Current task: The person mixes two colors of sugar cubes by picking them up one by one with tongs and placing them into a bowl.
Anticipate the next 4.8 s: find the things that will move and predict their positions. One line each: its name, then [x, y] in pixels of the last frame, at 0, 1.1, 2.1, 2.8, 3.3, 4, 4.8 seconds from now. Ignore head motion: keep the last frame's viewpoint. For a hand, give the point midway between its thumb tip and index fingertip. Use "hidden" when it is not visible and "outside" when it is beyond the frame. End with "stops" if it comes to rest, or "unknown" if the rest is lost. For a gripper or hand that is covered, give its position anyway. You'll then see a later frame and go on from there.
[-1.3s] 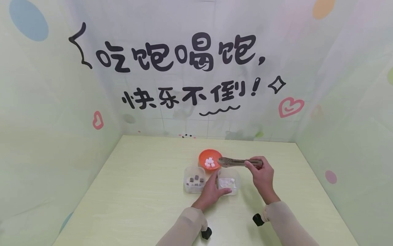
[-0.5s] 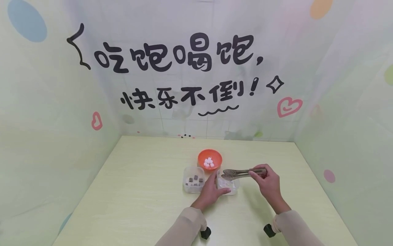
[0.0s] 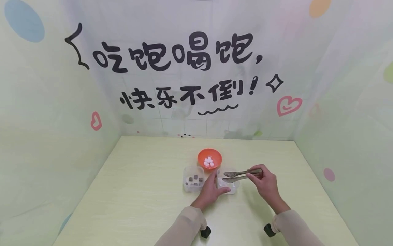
metal tongs: [242, 175] [238, 176] [239, 175] [242, 169] [240, 162] [235, 155] [234, 156]
white sugar cube: hidden hidden [223, 180] [222, 172] [219, 164] [214, 156] [211, 163]
right hand: [243, 172] [237, 173] [238, 172] [244, 167] [243, 160] [237, 153] [236, 154]

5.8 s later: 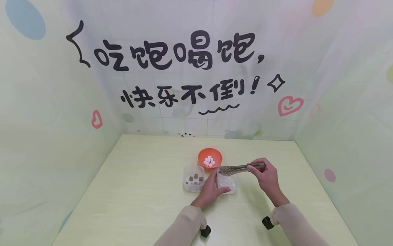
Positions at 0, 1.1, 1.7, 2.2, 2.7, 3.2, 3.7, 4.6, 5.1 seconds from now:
metal tongs: [241, 168] [241, 174] [240, 176] [241, 173] [242, 168] [242, 163] [239, 159] [231, 156] [233, 158]
white sugar cube: hidden hidden hidden [224, 180] [222, 173] [221, 166] [218, 161] [212, 160] hidden
right hand: [244, 165] [240, 170] [238, 172] [242, 168] [245, 164] [246, 160] [242, 155] [234, 153] [237, 155]

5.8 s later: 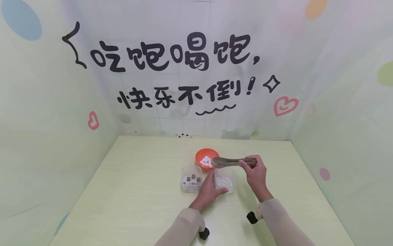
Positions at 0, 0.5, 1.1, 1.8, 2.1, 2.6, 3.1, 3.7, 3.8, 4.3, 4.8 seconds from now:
metal tongs: [233, 162] [233, 165] [231, 167] [225, 169] [222, 169] [217, 171] [213, 172] [208, 173] [208, 173] [205, 173] [202, 174]
left hand: [216, 177] [214, 181] [212, 190] [209, 193] [203, 194] [193, 196] [180, 189] [177, 178] [178, 178] [181, 176] [184, 174]
right hand: [237, 160] [237, 163] [235, 166] [229, 168] [226, 168] [221, 169] [216, 169] [209, 170] [208, 170] [204, 170] [200, 171]

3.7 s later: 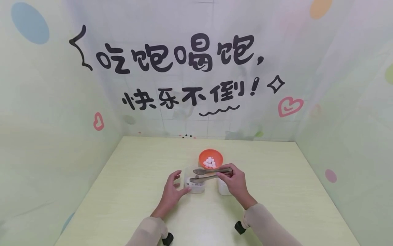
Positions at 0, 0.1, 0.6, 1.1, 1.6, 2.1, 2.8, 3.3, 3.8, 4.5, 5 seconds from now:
metal tongs: [212, 174] [211, 173] [208, 174] [205, 175] [205, 175] [203, 176] [206, 175] [211, 173] [215, 170] [219, 164] [225, 162]
brown sugar cube: hidden hidden hidden hidden hidden [190, 180] [191, 178] [193, 175] [196, 172] [200, 164] [206, 163]
left hand: [180, 179] [181, 178] [185, 176] [187, 174] stops
right hand: [212, 171] [212, 170] [207, 171] [204, 172] [203, 171] [201, 174] [206, 172] [211, 170] [217, 168] [222, 162] [227, 160]

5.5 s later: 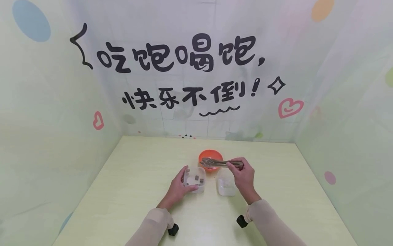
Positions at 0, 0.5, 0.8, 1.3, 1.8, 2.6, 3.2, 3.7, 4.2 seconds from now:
metal tongs: [221, 163] [213, 169] [209, 172] [207, 174] [205, 175] stops
right hand: [224, 162] [214, 167] [209, 170] [205, 171] [203, 173] stops

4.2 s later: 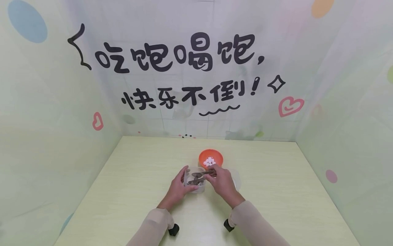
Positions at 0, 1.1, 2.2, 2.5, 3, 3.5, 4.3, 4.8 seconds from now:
metal tongs: [203, 176] [205, 175] [219, 163] [220, 163] [220, 164] [213, 167] [205, 176] [205, 176]
brown sugar cube: [195, 179] [192, 177] [202, 161] [204, 161] [208, 167] stops
right hand: [200, 173] [204, 175] [219, 164] [221, 163] [221, 164] [214, 168] [204, 177] [203, 176]

